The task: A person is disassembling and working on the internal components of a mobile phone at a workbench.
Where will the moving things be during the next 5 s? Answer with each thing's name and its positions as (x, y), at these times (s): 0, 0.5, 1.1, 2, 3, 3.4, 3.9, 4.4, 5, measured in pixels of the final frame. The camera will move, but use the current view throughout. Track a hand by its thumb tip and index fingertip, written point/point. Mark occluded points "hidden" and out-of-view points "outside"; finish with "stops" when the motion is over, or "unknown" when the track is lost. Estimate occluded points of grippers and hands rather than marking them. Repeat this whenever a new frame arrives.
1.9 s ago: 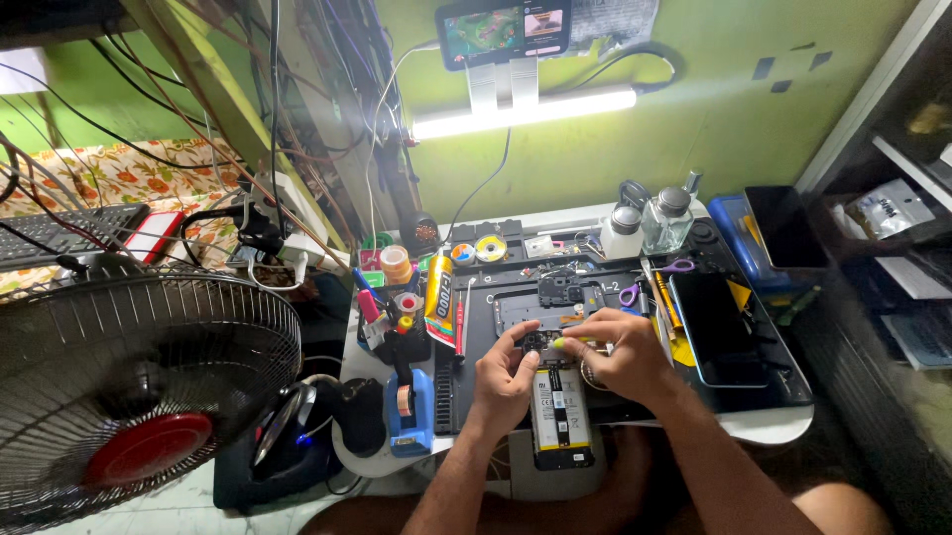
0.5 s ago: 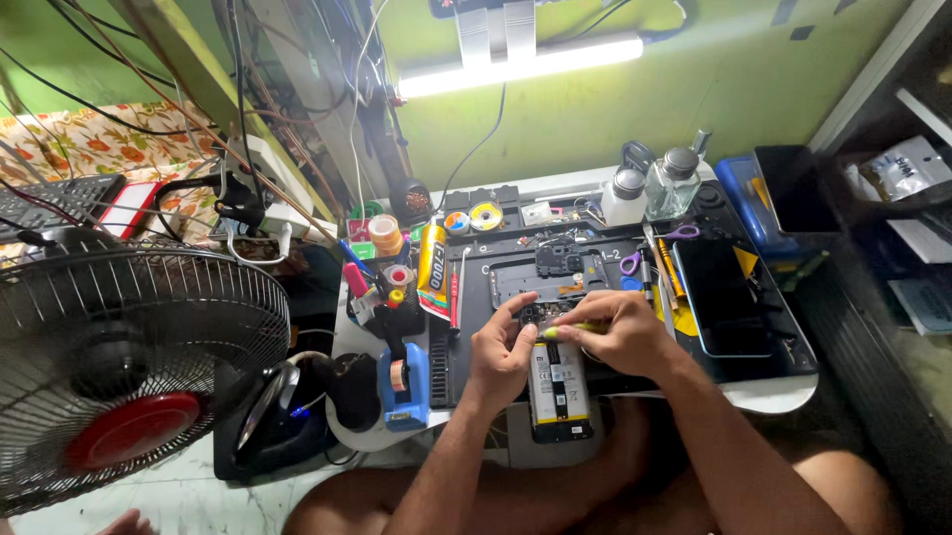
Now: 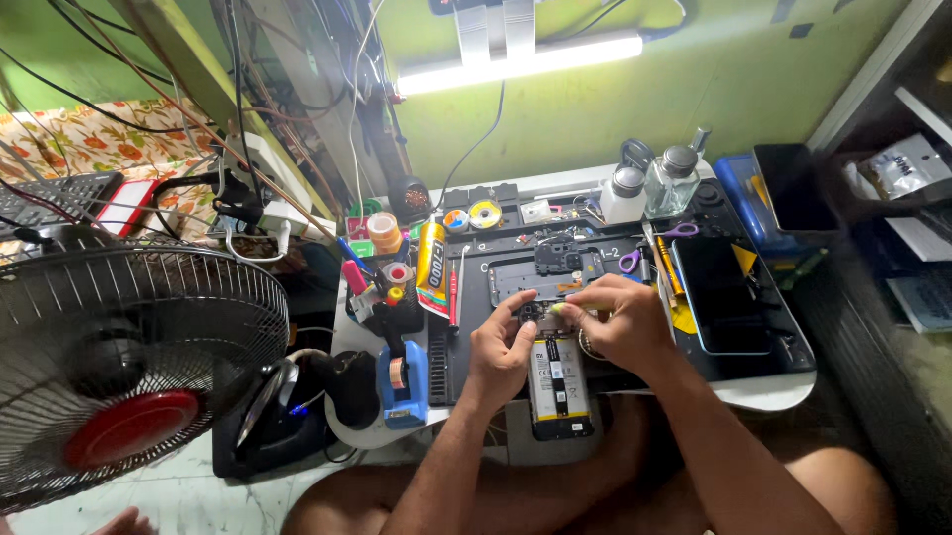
small yellow-green cleaning brush: (573, 309) (568, 327) (574, 311) (571, 320) (576, 307) (573, 313) (587, 288) (601, 298) (597, 297)
right hand: (566, 308)/(565, 302) (560, 325)/(557, 319) (567, 311)/(568, 304) (562, 322)/(563, 316) (567, 310)/(568, 303) (563, 315)/(566, 309) (578, 289)/(582, 284) (566, 318)/(562, 304) (564, 315)/(563, 315)

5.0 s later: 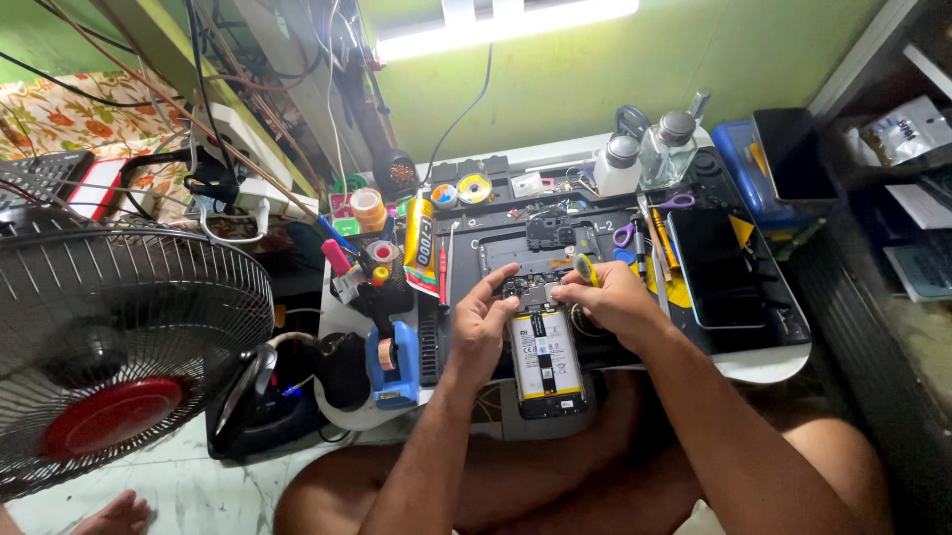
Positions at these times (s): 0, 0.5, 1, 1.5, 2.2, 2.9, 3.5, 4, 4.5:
small yellow-green cleaning brush: (589, 272) (584, 276) (580, 280) (579, 281) (578, 282) (562, 305) stops
left hand: (514, 301)/(518, 264) (533, 311)/(519, 272) stops
right hand: (555, 291)/(554, 291) (550, 297)/(557, 301) (545, 313)/(561, 308) (545, 313)/(557, 307) (546, 312)/(555, 302) (557, 328)/(558, 322) stops

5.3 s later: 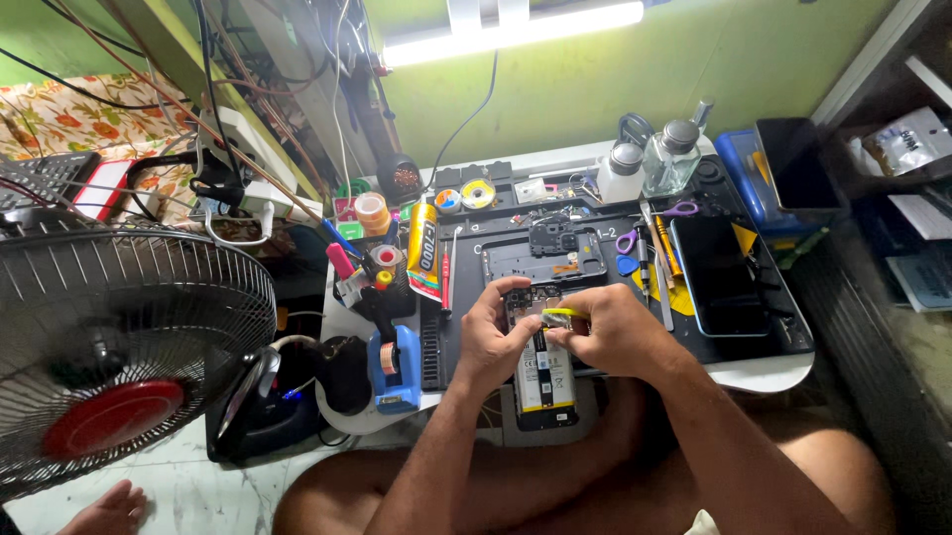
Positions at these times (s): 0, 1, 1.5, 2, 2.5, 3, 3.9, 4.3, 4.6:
small yellow-green cleaning brush: (565, 312) (565, 314) (565, 315) (567, 311) (574, 283) (562, 314) stops
right hand: (558, 337)/(558, 331) (552, 340)/(553, 325) (554, 337)/(553, 323) (558, 335)/(559, 334) (569, 287)/(562, 264) (556, 317)/(545, 308) (556, 308)/(550, 300) (556, 313)/(549, 304) (556, 302)/(551, 298)

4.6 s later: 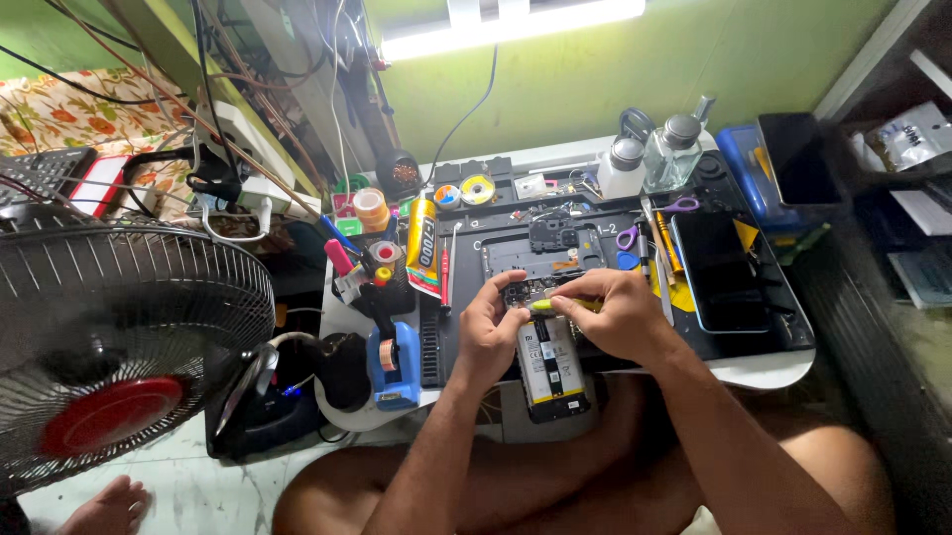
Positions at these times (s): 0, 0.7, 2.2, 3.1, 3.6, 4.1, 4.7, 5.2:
small yellow-green cleaning brush: (562, 305) (562, 304) (562, 302) (560, 312) (569, 286) (557, 306) (560, 287) (568, 272)
right hand: (557, 299)/(551, 295) (556, 299)/(551, 297) (554, 300)/(550, 294) (551, 309)/(547, 304) (564, 284)/(556, 278) (550, 305)/(544, 295) (553, 287)/(548, 278) (560, 275)/(558, 263)

